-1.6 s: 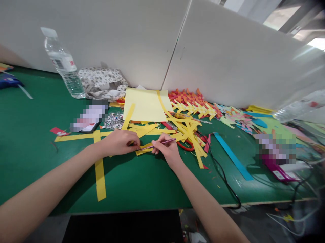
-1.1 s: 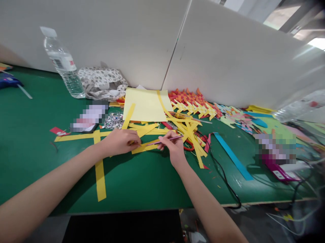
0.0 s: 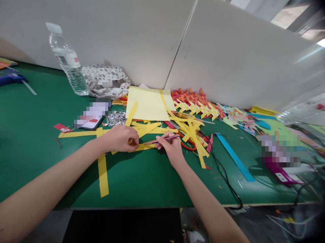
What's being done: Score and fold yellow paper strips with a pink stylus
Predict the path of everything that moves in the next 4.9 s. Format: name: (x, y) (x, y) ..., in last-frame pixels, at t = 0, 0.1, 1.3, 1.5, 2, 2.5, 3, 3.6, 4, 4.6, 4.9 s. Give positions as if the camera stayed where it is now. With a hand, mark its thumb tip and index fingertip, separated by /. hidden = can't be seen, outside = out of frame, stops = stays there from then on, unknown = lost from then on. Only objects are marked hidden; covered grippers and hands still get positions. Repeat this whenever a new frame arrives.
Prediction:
pink stylus: (162, 139) (163, 139) (164, 140) (167, 139) (168, 140) (165, 140) (165, 139) (170, 139) (173, 138) (167, 140) (170, 138)
right hand: (156, 136)/(161, 141) (157, 136)/(161, 141) (157, 136)/(162, 141) (160, 135)/(165, 140) (162, 135)/(167, 141) (158, 136)/(163, 141) (159, 136)/(164, 140) (164, 134)/(169, 139) (167, 134)/(173, 139) (159, 136)/(164, 141) (161, 136)/(166, 140)

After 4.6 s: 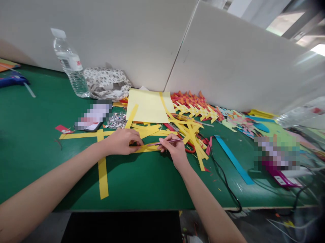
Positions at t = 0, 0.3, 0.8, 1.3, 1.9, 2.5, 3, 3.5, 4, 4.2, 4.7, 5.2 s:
pink stylus: (167, 142) (169, 141) (171, 140) (172, 141) (181, 140) (174, 139) (168, 141) (171, 142) (165, 142) (165, 142) (183, 138) (179, 140)
yellow paper strip: (147, 148) (147, 148) (147, 148) (147, 148) (148, 147) (147, 146) (157, 132) (154, 139) (152, 146) (150, 146) (156, 138) (152, 143)
left hand: (140, 147)/(141, 148) (139, 147)/(141, 148) (139, 147)/(141, 148) (139, 147)/(141, 148) (140, 148)/(141, 148) (141, 144)/(140, 145) (152, 141)/(148, 136) (153, 145)/(149, 139) (151, 137)/(149, 137) (149, 137)/(147, 134) (148, 139)/(145, 144) (147, 143)/(145, 141)
right hand: (159, 138)/(164, 143) (161, 138)/(165, 142) (165, 137)/(169, 142) (165, 137)/(170, 142) (174, 136)/(177, 142) (170, 134)/(170, 137) (152, 143)/(164, 146) (156, 142)/(167, 145) (152, 149)/(163, 150) (151, 149)/(162, 149) (180, 131)/(176, 136) (165, 139)/(175, 139)

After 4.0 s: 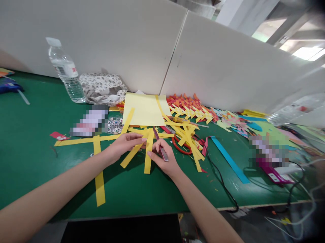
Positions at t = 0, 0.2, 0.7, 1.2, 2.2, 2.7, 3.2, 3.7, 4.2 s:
pink stylus: (161, 145) (161, 145) (179, 141) (175, 142) (171, 143) (181, 143) (173, 141) (166, 142) (168, 142)
yellow paper strip: (149, 150) (146, 149) (152, 141) (149, 146) (147, 147) stops
left hand: (147, 140)/(146, 140) (145, 140)/(144, 138) (144, 143)/(141, 147) (144, 147)/(141, 144) (140, 151)/(140, 145) (138, 147)/(139, 146) (137, 143)/(138, 144) stops
right hand: (148, 153)/(159, 153) (147, 152)/(158, 152) (175, 134)/(172, 139) (162, 142)/(171, 141) (161, 146)/(168, 142) (186, 136)/(174, 133) (166, 135)/(162, 140) (156, 138)/(161, 144) (158, 138)/(163, 144)

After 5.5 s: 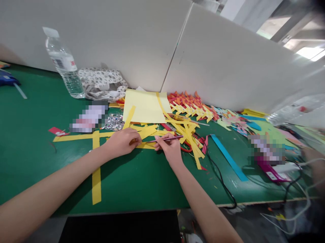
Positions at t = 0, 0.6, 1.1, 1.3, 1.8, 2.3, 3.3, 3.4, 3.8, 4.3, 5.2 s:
pink stylus: (167, 139) (175, 139) (180, 139) (183, 138) (189, 138) (174, 140) (170, 143) (168, 145) (169, 144) stops
yellow paper strip: (146, 145) (148, 145) (148, 146) (148, 146) (149, 142) (150, 150) (150, 159) (150, 161) (150, 159) (152, 161) (153, 161)
left hand: (136, 141)/(139, 144) (138, 142)/(139, 143) (138, 142)/(139, 143) (138, 141)/(138, 143) (139, 139)/(139, 141) (152, 140)/(147, 138) (151, 144)/(148, 147) (151, 147)/(147, 148) (149, 143)/(143, 149) (151, 147)/(143, 152) (151, 149)/(145, 152)
right hand: (156, 136)/(160, 141) (165, 135)/(169, 141) (170, 135)/(175, 140) (172, 135)/(177, 141) (182, 130)/(181, 133) (159, 136)/(171, 139) (153, 142)/(165, 142) (152, 144)/(164, 143) (152, 144)/(164, 143) (153, 145)/(166, 144) (153, 145)/(167, 145)

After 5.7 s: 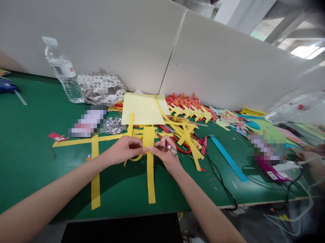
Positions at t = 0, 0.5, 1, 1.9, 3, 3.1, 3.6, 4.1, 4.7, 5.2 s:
pink stylus: (168, 145) (170, 147) (170, 145) (169, 149) (167, 148) (167, 149) (176, 146) (172, 147) (150, 162) (215, 199)
yellow paper strip: (150, 165) (151, 164) (151, 162) (151, 163) (150, 178) (150, 178) (152, 172) (154, 166) (162, 146) (162, 146)
yellow paper offcut: hidden hidden hidden hidden (136, 159) (137, 160) (138, 159) (139, 155) (104, 127) (174, 170)
left hand: (149, 151)/(140, 156) (149, 149)/(144, 153) (149, 149)/(143, 152) (147, 148)/(138, 153) (146, 144)/(138, 151) (148, 146)/(138, 153) (136, 164)/(140, 158) (133, 156)/(134, 158) (116, 119)/(121, 122) (180, 184)/(180, 176)
right hand: (151, 148)/(165, 148) (152, 145)/(165, 147) (152, 147)/(166, 146) (150, 147)/(164, 148) (151, 148)/(163, 148) (152, 147)/(164, 147) (162, 139)/(173, 144) (163, 139)/(174, 142) (150, 157)/(142, 157) (188, 177)/(190, 181)

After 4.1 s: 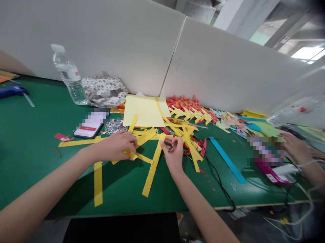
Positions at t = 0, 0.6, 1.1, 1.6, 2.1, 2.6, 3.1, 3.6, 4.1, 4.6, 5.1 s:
pink stylus: (171, 148) (150, 163) (208, 197) outside (180, 165) (172, 158) (175, 144) (191, 149) (198, 155) (165, 147) (187, 140)
yellow paper strip: (153, 167) (161, 148) (161, 148) (161, 148) (168, 153) (162, 135) (153, 129) (170, 114) (170, 114) (154, 127) (157, 142)
yellow paper offcut: (139, 156) (107, 129) (171, 169) (286, 207) hidden hidden hidden hidden hidden hidden hidden
bunch of yellow paper strips: (145, 136) (145, 136) (145, 136) (145, 136) (145, 136) (145, 136) (145, 136) (152, 137) (155, 142) (150, 135) (145, 139)
tangled pile of yellow paper strips: (186, 137) (186, 137) (186, 137) (186, 137) (186, 137) (186, 137) (186, 137) (186, 132) (188, 132) (188, 131) (187, 127)
left hand: (134, 156)/(135, 158) (118, 121)/(122, 124) (177, 183)/(177, 176) outside/(239, 229) (155, 173)/(159, 172) (148, 137)/(147, 143) (129, 143)/(130, 140) (141, 146)/(141, 143) (141, 150)/(149, 143) (138, 135)/(139, 132) (109, 139)/(111, 134)
right hand: (162, 140)/(173, 143) (150, 158)/(142, 158) (185, 176)/(186, 180) (267, 217)/(252, 199) (178, 163)/(177, 166) (168, 156)/(165, 152) (164, 141)/(172, 146) (186, 141)/(188, 141) (194, 145)/(195, 151) (166, 146)/(158, 138) (180, 135)/(183, 136)

